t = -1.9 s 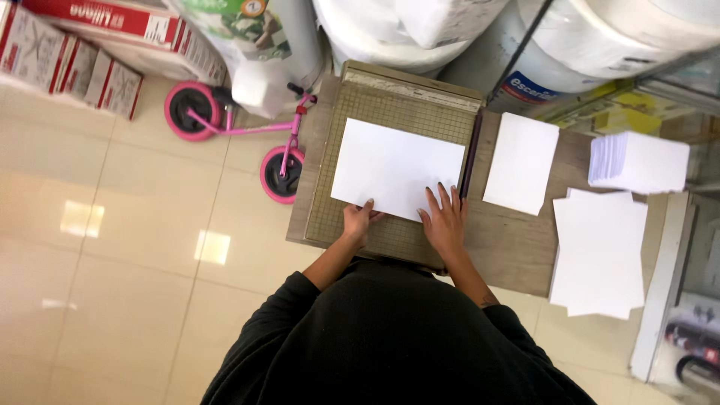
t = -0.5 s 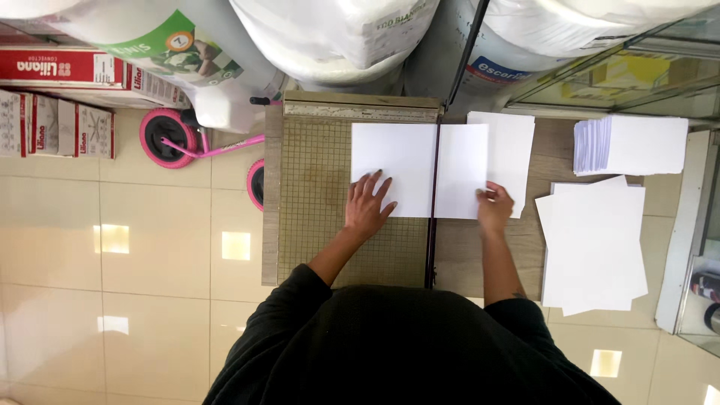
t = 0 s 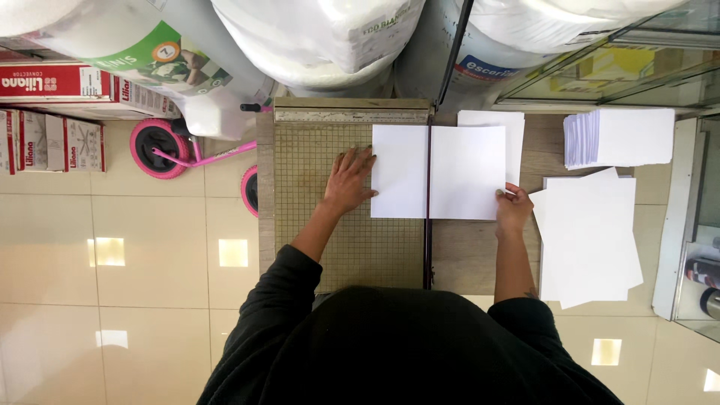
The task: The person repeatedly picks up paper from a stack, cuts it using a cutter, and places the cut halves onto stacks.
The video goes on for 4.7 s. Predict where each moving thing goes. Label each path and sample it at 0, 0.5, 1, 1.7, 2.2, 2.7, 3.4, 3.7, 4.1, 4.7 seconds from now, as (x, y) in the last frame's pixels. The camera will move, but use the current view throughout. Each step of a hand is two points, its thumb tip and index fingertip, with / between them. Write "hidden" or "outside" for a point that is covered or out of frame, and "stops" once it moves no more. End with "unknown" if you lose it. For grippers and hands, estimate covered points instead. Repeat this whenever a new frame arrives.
black paper cutter blade arm: (454, 51) (454, 51) (454, 51) outside (471, 169) (435, 268) (434, 230) (460, 302) (498, 188) outside
white paper sheet: (438, 172) (435, 171) (437, 172) (424, 178) (425, 184) (421, 188) (397, 183) (403, 184) stops
right hand: (496, 190)/(504, 182) (492, 189)/(499, 181) (509, 163)/(516, 155) outside (518, 188)/(472, 158) (425, 351)/(432, 315) (427, 340)/(432, 333) (464, 379)/(498, 374) (516, 243)/(541, 139) (489, 39)/(480, 30)

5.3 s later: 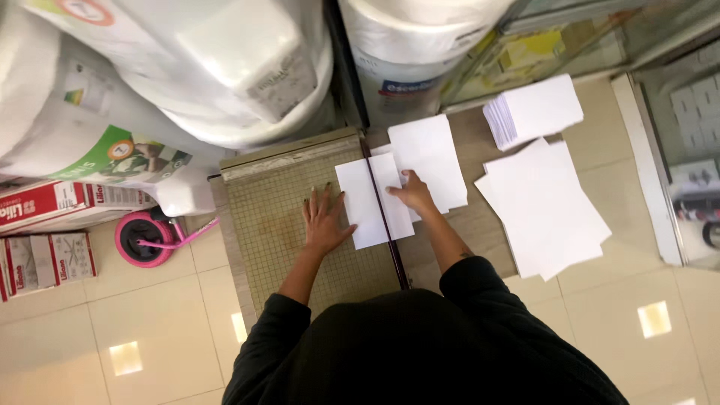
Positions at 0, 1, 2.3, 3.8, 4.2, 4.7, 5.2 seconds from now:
white paper sheet: (375, 200) (426, 165) (432, 151) stops
white paper sheet: (543, 208) (543, 208) (550, 210) (452, 181) (342, 205) (311, 218) (340, 206)
left hand: (357, 227)/(343, 193) (444, 181)/(408, 162) (396, 175)/(403, 155) (372, 222)/(371, 215) (289, 272)/(289, 268) (263, 283)/(262, 278) (286, 259)/(285, 253)
right hand: (389, 189)/(404, 172) (445, 170)/(462, 162) (559, 243)/(579, 243) (512, 239)/(512, 236) (416, 227)/(415, 224) (381, 233)/(384, 229) (395, 214)/(402, 206)

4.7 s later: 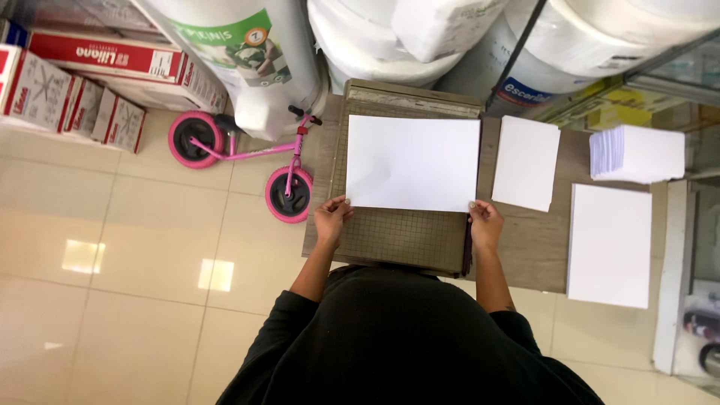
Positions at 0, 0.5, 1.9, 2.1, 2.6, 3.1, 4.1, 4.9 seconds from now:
black paper cutter blade arm: (518, 51) (518, 51) (518, 51) (518, 51) (518, 51) (518, 51) (566, 40) (518, 196)
white paper sheet: (412, 163) (436, 166) (477, 160) (478, 160) (479, 159) (490, 156) (478, 161) (469, 163)
left hand: (349, 200)/(347, 196) (375, 190)/(374, 185) (424, 179)/(426, 147) (426, 179)/(428, 146) (427, 177)/(429, 145) (433, 174)/(434, 141) (431, 174)/(430, 143) (426, 180)/(426, 147)
right hand: (470, 203)/(473, 201) (481, 196)/(487, 193) (527, 193)/(534, 184) (528, 193)/(537, 184) (532, 190)/(539, 182) (549, 154)/(556, 146) (581, 64)/(541, 65) (521, 273)/(522, 250)

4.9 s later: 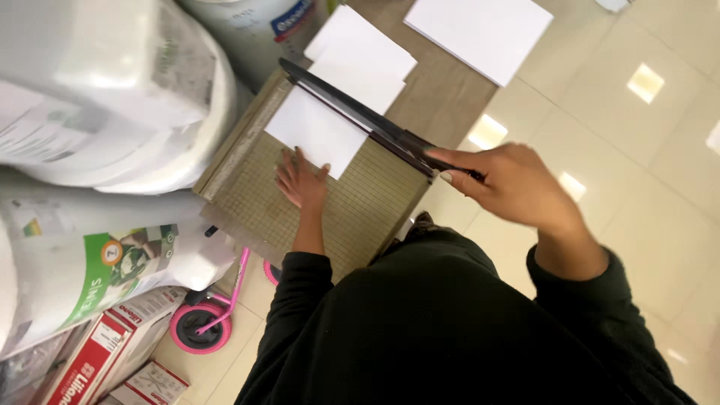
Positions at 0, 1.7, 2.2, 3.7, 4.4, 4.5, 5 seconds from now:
black paper cutter blade arm: (377, 121) hidden outside (223, 18) stops
white paper sheet: (332, 116) (318, 132) (321, 128) (357, 72) (357, 62) (356, 62) (353, 67)
left hand: (329, 165)/(296, 148) (323, 165)/(292, 149) (328, 161)/(297, 144) (384, 81)/(344, 83) (373, 56)/(332, 66) (365, 56)/(325, 70) (348, 61)/(316, 72)

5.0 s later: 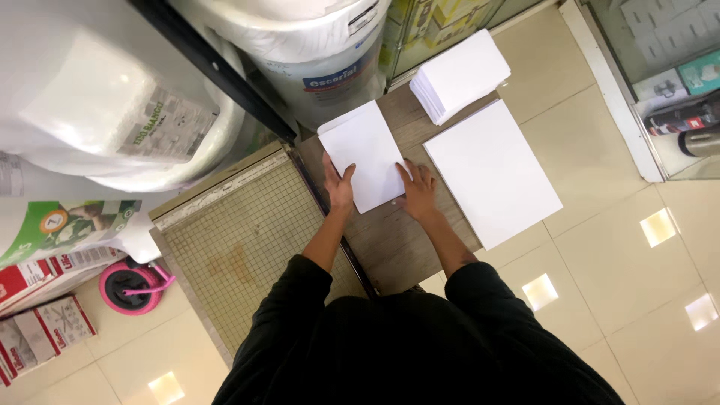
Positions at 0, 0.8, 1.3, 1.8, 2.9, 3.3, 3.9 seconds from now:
white paper sheet: (363, 159) (369, 144) stops
white paper sheet: (494, 173) (494, 173) (505, 176) (504, 182) (297, 253) (268, 251) (270, 231)
left hand: (355, 162)/(324, 151) (408, 217)/(379, 180) (413, 246)/(415, 225) (405, 254)/(406, 235) (215, 323)/(229, 301) (209, 319)/(225, 303) (224, 300)/(235, 289)
right hand: (395, 202)/(396, 163) (504, 229)/(532, 239) (513, 235)/(522, 237) (521, 246)/(525, 242) (369, 248)/(365, 238) (357, 247)/(359, 236) (349, 233)/(353, 218)

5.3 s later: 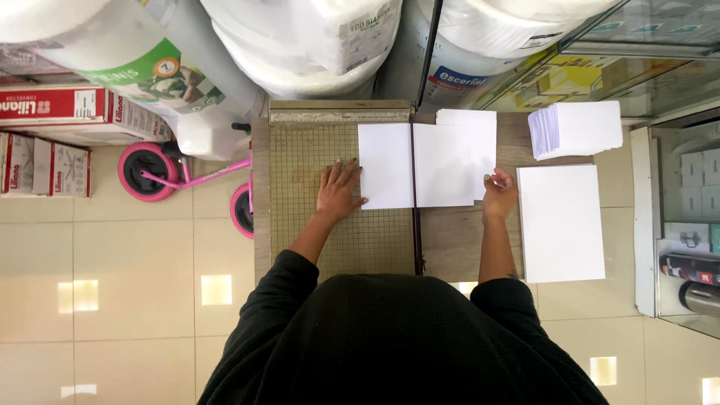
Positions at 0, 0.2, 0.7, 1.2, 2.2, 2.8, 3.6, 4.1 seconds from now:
black paper cutter blade arm: (429, 54) (429, 54) (429, 54) outside (448, 201) (456, 221) (430, 211) (468, 217)
white paper sheet: (416, 165) (419, 166) (418, 164) (416, 160) (423, 157) (421, 163) (395, 167) (396, 161)
right hand: (485, 175)/(496, 167) (489, 162)/(498, 155) (478, 47)/(469, 38) (479, 0)/outside (465, 155)/(442, 158) (447, 323)/(447, 303) (435, 325)/(444, 318) (473, 299)/(490, 287)

